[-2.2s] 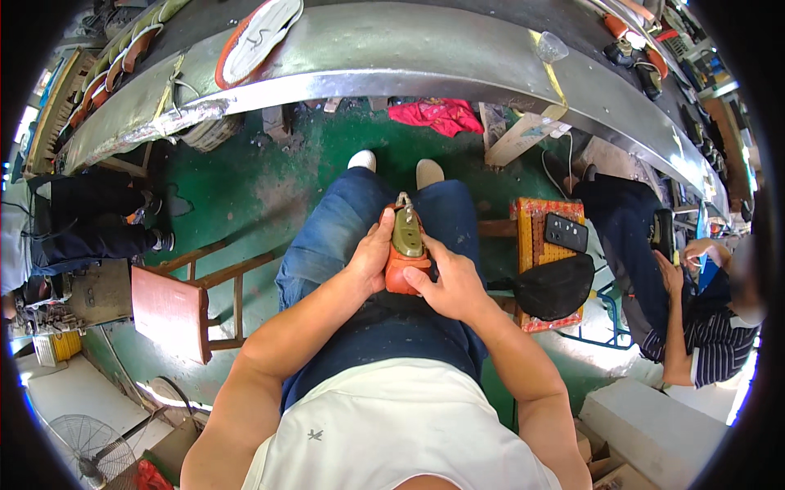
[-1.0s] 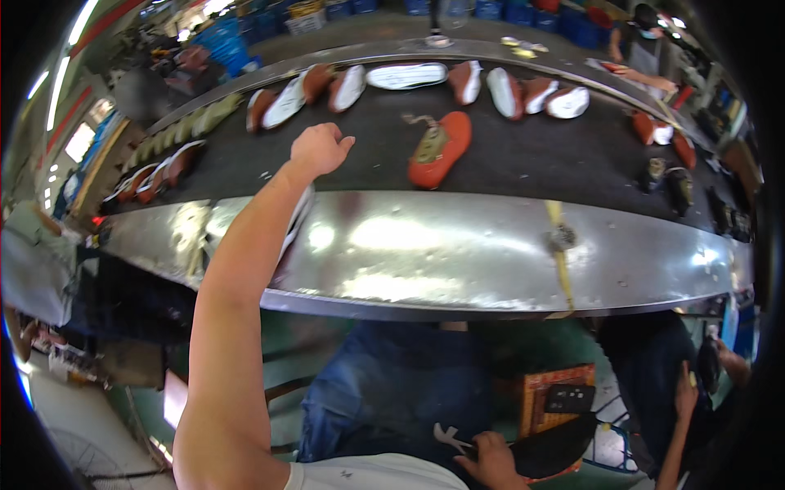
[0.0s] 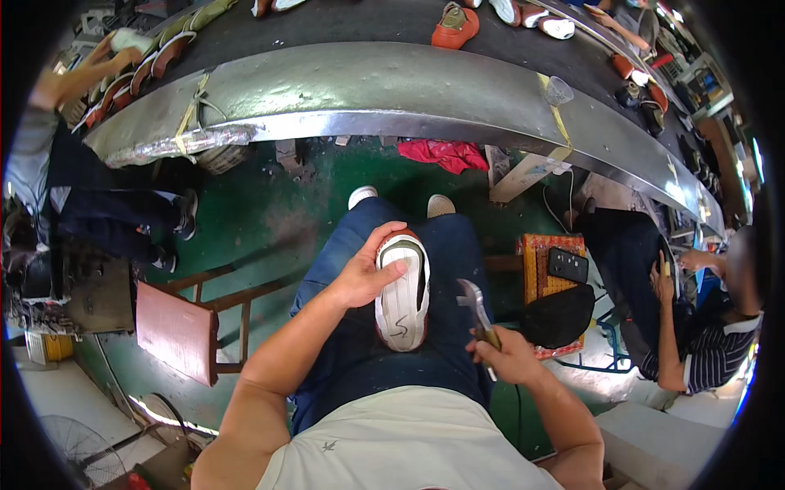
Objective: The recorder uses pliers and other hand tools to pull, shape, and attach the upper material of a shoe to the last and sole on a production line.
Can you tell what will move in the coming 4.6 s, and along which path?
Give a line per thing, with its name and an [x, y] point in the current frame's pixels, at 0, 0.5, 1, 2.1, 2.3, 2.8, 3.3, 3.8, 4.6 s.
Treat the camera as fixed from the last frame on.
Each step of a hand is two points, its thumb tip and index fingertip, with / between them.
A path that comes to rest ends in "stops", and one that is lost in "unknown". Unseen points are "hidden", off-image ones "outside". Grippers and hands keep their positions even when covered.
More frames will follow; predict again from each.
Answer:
orange shoe on a green last: [401, 292] [406, 297] [401, 288] [423, 347] [424, 339] [426, 287] [436, 296] stops
metal lasting pliers: [480, 318] [448, 298] [429, 274] [471, 322] [466, 291] [467, 260] [480, 307] [449, 309] [469, 299]
left hand: [406, 267]/[404, 226] [404, 263]/[409, 231] [391, 252]/[395, 225] [428, 383]/[435, 368] [430, 367]/[435, 348] [406, 283]/[409, 266] [421, 324]/[428, 277] [417, 287]/[426, 279] [430, 300]/[441, 270]
right hand: [475, 347]/[470, 336] [448, 323]/[439, 325] [432, 292]/[435, 276] [441, 349]/[440, 317] [441, 320]/[437, 300] [438, 289]/[448, 279] [484, 329]/[487, 315] [472, 330]/[473, 316] [478, 319]/[482, 315]

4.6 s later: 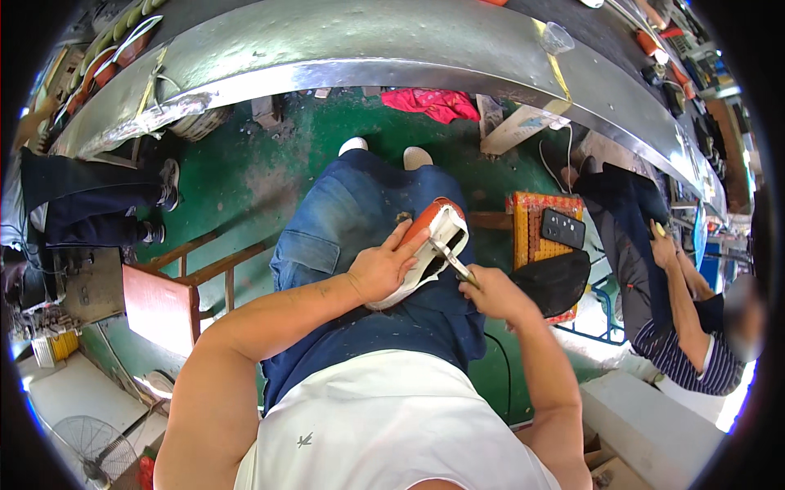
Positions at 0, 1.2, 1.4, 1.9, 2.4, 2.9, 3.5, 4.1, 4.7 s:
orange shoe on a green last: [420, 254] [407, 229] [412, 245] [414, 267] [417, 264] [421, 262] [426, 260] [417, 265] [418, 201]
metal lasting pliers: [454, 262] [490, 270] [481, 280] [439, 280] [444, 285] [453, 279] [482, 256] [442, 269] [461, 273]
left hand: [410, 262]/[423, 230] [401, 251]/[387, 165] [436, 205]/[425, 182] [393, 259]/[391, 241] [411, 283]/[411, 230] [413, 278]/[410, 229] [418, 270]/[438, 241] [398, 291]/[396, 240] [385, 219]/[413, 185]
right hand: [463, 285]/[468, 280] [479, 289]/[474, 288] [472, 304]/[471, 297] [457, 306]/[459, 295] [459, 305]/[457, 285] [472, 297]/[467, 278] [482, 282]/[481, 284] [447, 288]/[456, 287] [462, 299]/[465, 299]

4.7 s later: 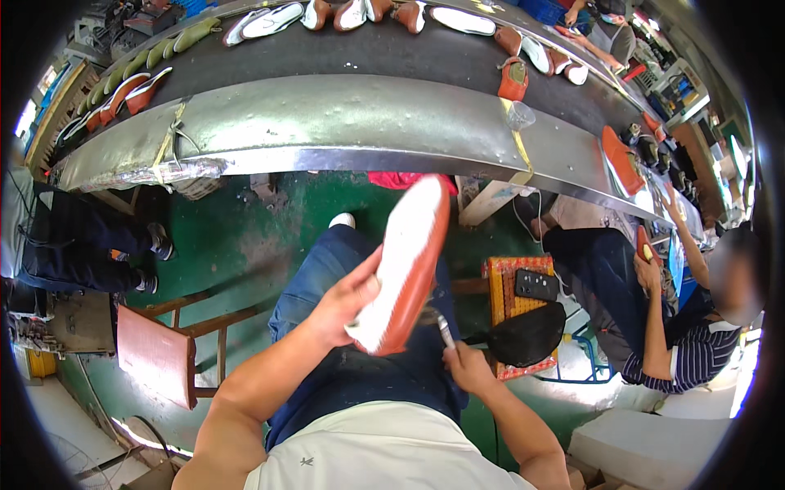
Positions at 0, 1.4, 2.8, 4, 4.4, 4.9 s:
orange shoe on a green last: [402, 266] [505, 38] [528, 90] stops
metal lasting pliers: [443, 331] [473, 284] hidden [415, 358] [448, 350] [414, 314]
brown shoe with white insole: [462, 21] [462, 21] [449, 31] [322, 131] [377, 316] [379, 319]
left hand: [376, 280]/[398, 254] [470, 39]/[479, 60] [425, 30]/[409, 31] [367, 99]/[355, 81] [380, 286]/[373, 243] [372, 291]/[374, 258]
right hand: [445, 353]/[448, 354] [555, 126]/[564, 125] [539, 111]/[546, 114] [427, 381]/[437, 355] [459, 380]/[450, 366] [420, 350]/[403, 346]

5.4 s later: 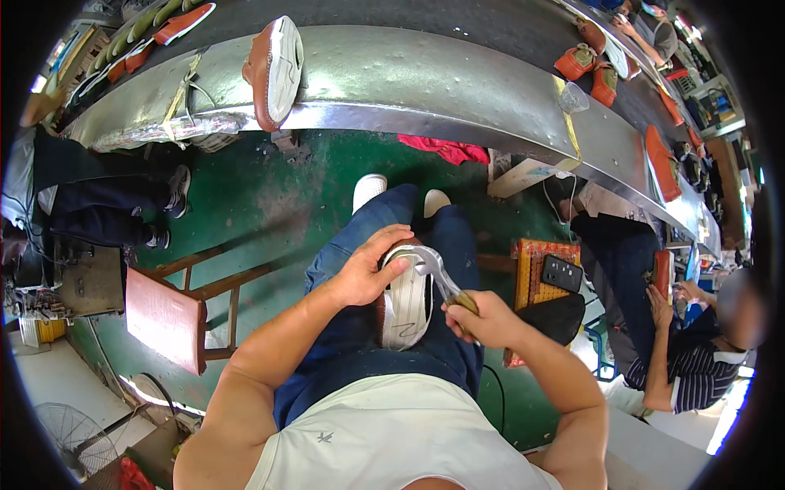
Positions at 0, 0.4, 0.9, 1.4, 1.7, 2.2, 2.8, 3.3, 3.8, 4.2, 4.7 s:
metal lasting pliers: [445, 283] [436, 293] [453, 333] [568, 327] [498, 365] [508, 322] [510, 239] [469, 292] [455, 280] [474, 311] [500, 277]
brown shoe with white insole: [405, 298] [408, 294] [410, 293] [471, 339] [449, 331] [456, 317] [454, 276] [428, 283] [421, 283] [426, 288] [434, 294]
left hand: [404, 262]/[411, 235] [403, 261]/[412, 233] [408, 255]/[409, 226] [427, 364]/[465, 355] [419, 365]/[438, 344] [426, 355]/[446, 333] [439, 281]/[449, 231] [426, 255]/[432, 217] [419, 250]/[425, 218] [427, 256]/[433, 226] [443, 260]/[449, 231]
right hand: [448, 310]/[446, 314] [436, 315]/[440, 300] [453, 353]/[450, 331] [479, 356]/[489, 305] [442, 348]/[462, 334] [444, 335]/[465, 312] [473, 266]/[476, 256] [451, 317]/[444, 311] [448, 296]/[453, 284] [463, 334]/[463, 328] [465, 296]/[466, 290]

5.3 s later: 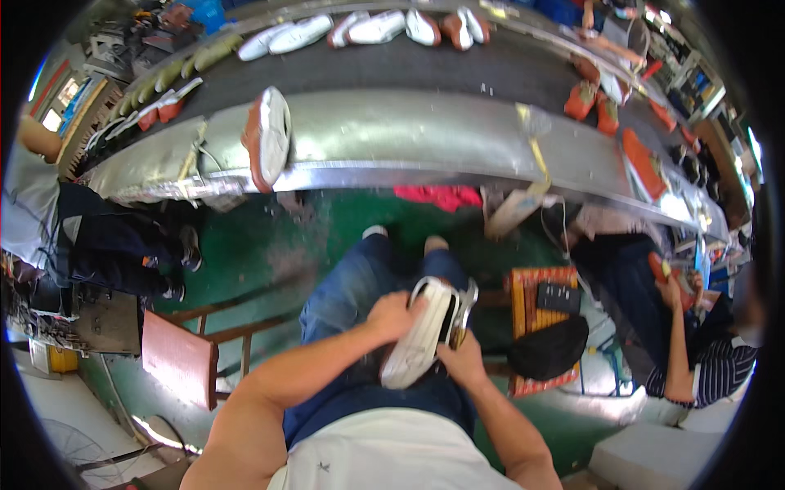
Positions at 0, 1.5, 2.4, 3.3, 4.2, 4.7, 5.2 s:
metal lasting pliers: [464, 314] [454, 326] [451, 327] [451, 326] [453, 305] [438, 338] [437, 313]
brown shoe with white insole: [418, 333] [423, 335] [423, 337] [424, 339] [418, 317] [425, 327] [424, 319]
left hand: [424, 301]/[410, 305] [381, 348]/[395, 315] [386, 348]/[396, 319] [390, 354]/[400, 325] [404, 348]/[399, 302] [411, 343]/[402, 316] [407, 321]/[404, 299]
right hand: [440, 343]/[450, 332] [488, 342]/[479, 312] [484, 343]/[481, 315] [484, 347]/[484, 320] [450, 339]/[444, 324] [461, 358]/[461, 340] [464, 334]/[462, 316]

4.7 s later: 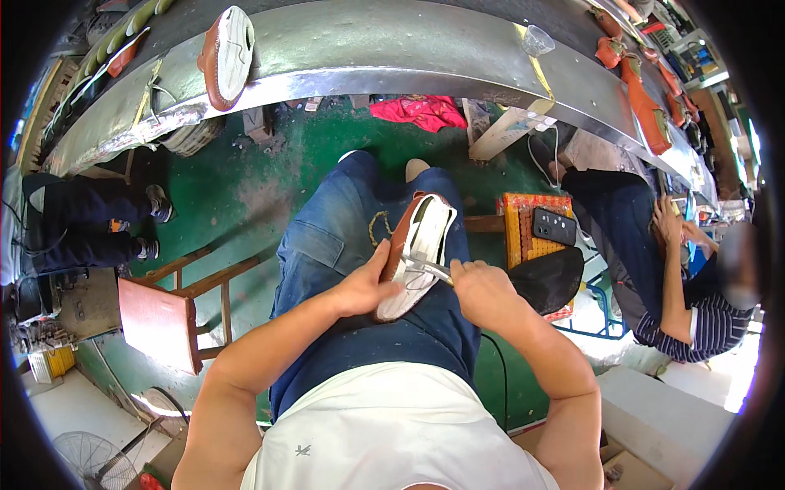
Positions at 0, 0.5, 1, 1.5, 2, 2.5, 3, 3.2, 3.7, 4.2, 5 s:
metal lasting pliers: [430, 268] [428, 240] [437, 227] [430, 256] [481, 269] [448, 287] [429, 275] [422, 278] [431, 261] [458, 261] [428, 251]
brown shoe with white insole: [415, 257] [414, 248] [415, 245] [413, 249] [413, 230] [419, 259] [412, 260] [409, 251] [410, 249] [415, 252] [413, 256]
left hand: [401, 275]/[388, 246] [395, 250]/[389, 227] [410, 262]/[417, 230] [396, 294]/[384, 236] [420, 237]/[418, 150] [401, 275]/[397, 257] [387, 253]/[394, 239] [397, 249]/[391, 228] [402, 255]/[389, 222] [403, 256]/[413, 226] [405, 291]/[387, 239]
right hand: [457, 291]/[457, 270] [460, 264]/[456, 243] [441, 244]/[452, 243] [442, 278]/[446, 280] [471, 297]/[467, 287] [459, 317]/[458, 292] [447, 300]/[455, 290] [426, 301]/[432, 293] [424, 285]/[424, 285] [463, 279]/[452, 289] [439, 275]/[451, 277]

